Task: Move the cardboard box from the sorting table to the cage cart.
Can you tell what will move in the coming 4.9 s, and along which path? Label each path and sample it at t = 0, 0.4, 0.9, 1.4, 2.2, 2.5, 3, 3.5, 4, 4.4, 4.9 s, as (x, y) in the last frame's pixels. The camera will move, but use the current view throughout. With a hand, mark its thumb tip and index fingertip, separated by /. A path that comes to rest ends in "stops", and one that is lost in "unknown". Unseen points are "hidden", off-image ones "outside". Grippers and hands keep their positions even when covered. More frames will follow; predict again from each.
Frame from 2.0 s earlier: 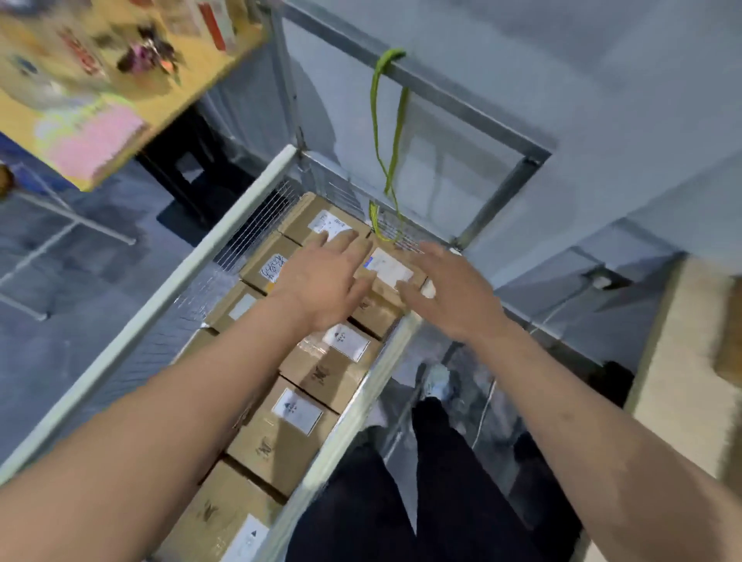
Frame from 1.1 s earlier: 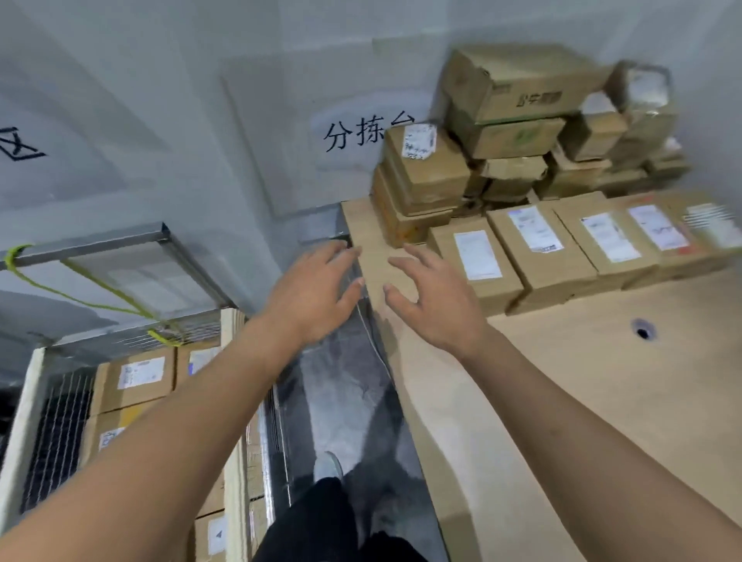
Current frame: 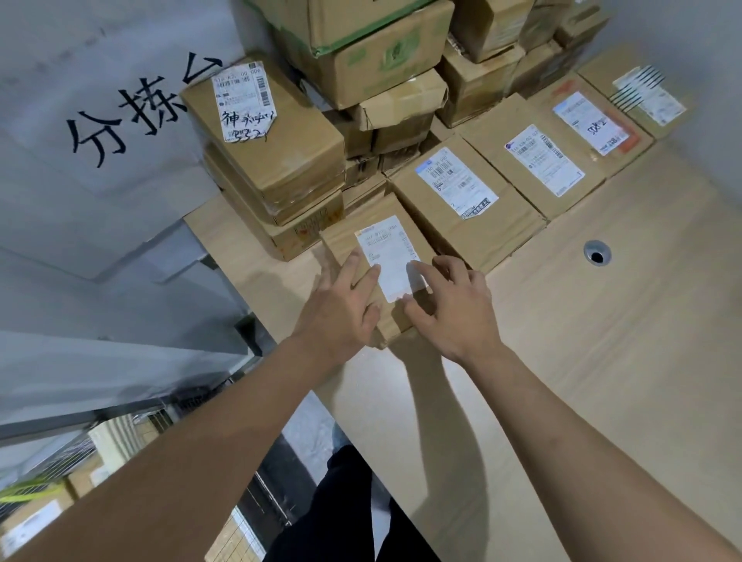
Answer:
small cardboard box with pale white label: (383, 262) (374, 293) (322, 326) (152, 473) outside outside outside outside (137, 547) (147, 534) (138, 547)
left hand: (377, 302)/(371, 272) (372, 331)/(369, 287) (339, 379)/(320, 321) (172, 540)/(137, 473) outside outside outside outside (168, 542)/(143, 547) (182, 533)/(154, 537) (153, 560)/outside
right hand: (407, 297)/(415, 269) (388, 314)/(396, 272) (340, 347)/(337, 301) (173, 500)/(152, 437) outside outside outside outside (164, 516)/outside (168, 515)/(119, 552) (160, 524)/(115, 556)

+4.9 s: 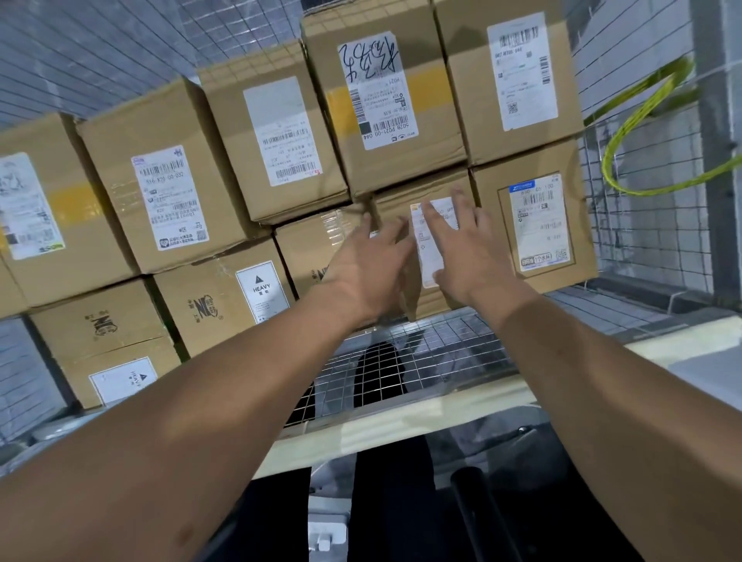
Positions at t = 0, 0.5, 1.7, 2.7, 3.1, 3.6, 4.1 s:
left hand: (408, 270)/(419, 219) (373, 272)/(362, 227) unknown
right hand: (440, 269)/(429, 197) (413, 261)/(430, 220) unknown

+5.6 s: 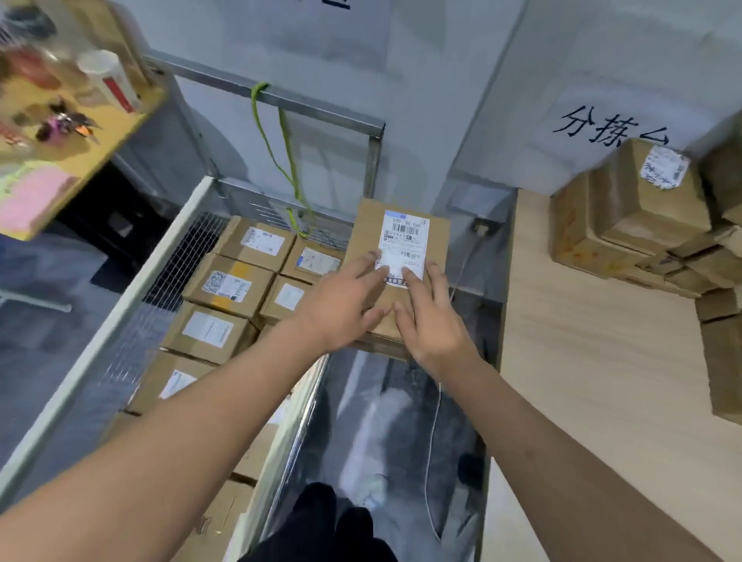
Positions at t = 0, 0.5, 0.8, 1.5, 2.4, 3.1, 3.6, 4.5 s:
cardboard box with blue-cornered label: (397, 273) (272, 271) (235, 282) (252, 337) (272, 352) stops
left hand: (385, 309)/(383, 265) (261, 303)/(254, 269) (242, 309)/(220, 281) (265, 342)/(244, 337) (281, 368)/(263, 344) (272, 368)/(263, 348) (245, 354)/(238, 354) (204, 298)/(204, 262)
right hand: (398, 303)/(406, 270) (265, 298)/(276, 267) (247, 303)/(238, 280) (251, 328)/(244, 321) (295, 342)/(264, 339) (281, 346)/(260, 340) (254, 346)/(246, 332) (221, 298)/(234, 255)

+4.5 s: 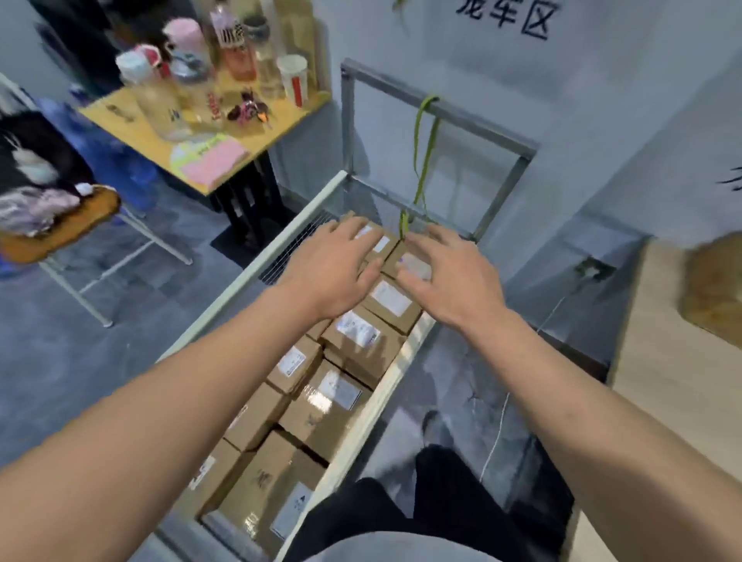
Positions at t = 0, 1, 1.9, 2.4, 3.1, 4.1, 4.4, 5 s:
cardboard box with purple-logo label: hidden outside outside outside outside outside outside (709, 277)
left hand: (379, 260)/(376, 233) outside outside outside outside outside outside (737, 340)/(741, 260)
right hand: (396, 262)/(405, 231) outside outside outside outside outside outside (740, 334)/outside

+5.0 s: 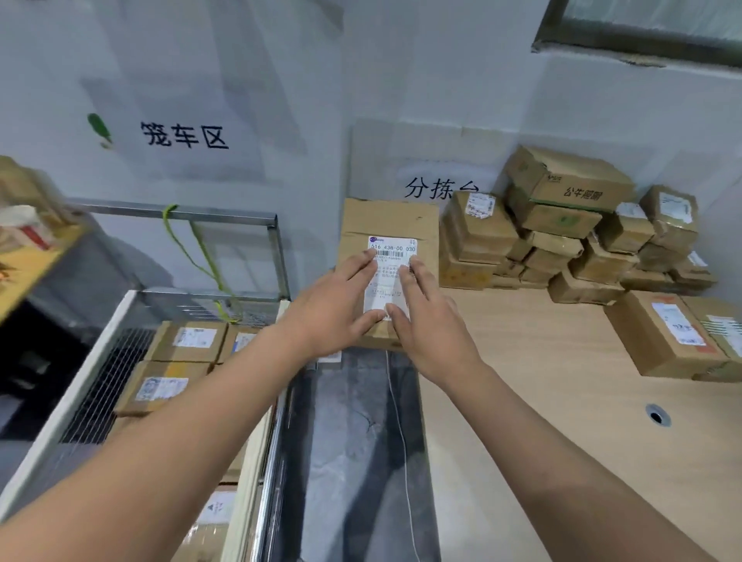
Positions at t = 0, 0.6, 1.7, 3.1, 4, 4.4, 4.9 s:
cardboard box with purple-logo label: (388, 269) (187, 282) (106, 471) (194, 513) (204, 511) stops
left hand: (384, 309)/(372, 258) (185, 326)/(163, 273) (144, 485)/(84, 477) (225, 526)/(196, 508) (230, 535)/(202, 510) (177, 530)/(169, 522) (115, 503)/(97, 502)
right hand: (391, 303)/(403, 268) (190, 315)/(196, 274) (147, 482)/(115, 457) (228, 497)/(183, 504) (218, 502)/(187, 496) (184, 507)/(176, 497) (131, 488)/(128, 467)

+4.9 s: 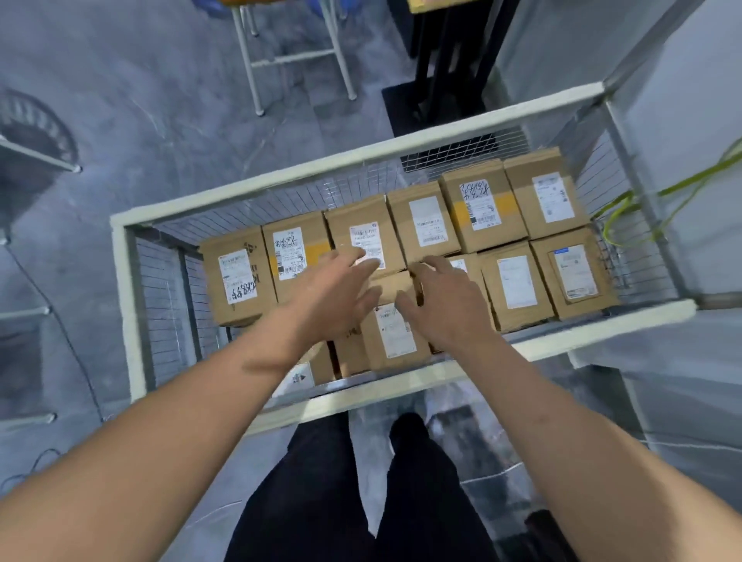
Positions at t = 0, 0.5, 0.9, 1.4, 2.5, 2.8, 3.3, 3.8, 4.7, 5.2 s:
left hand: (379, 285)/(373, 259) (451, 264)/(476, 200) outside unknown
right hand: (397, 290)/(411, 264) (474, 279)/(535, 224) outside unknown

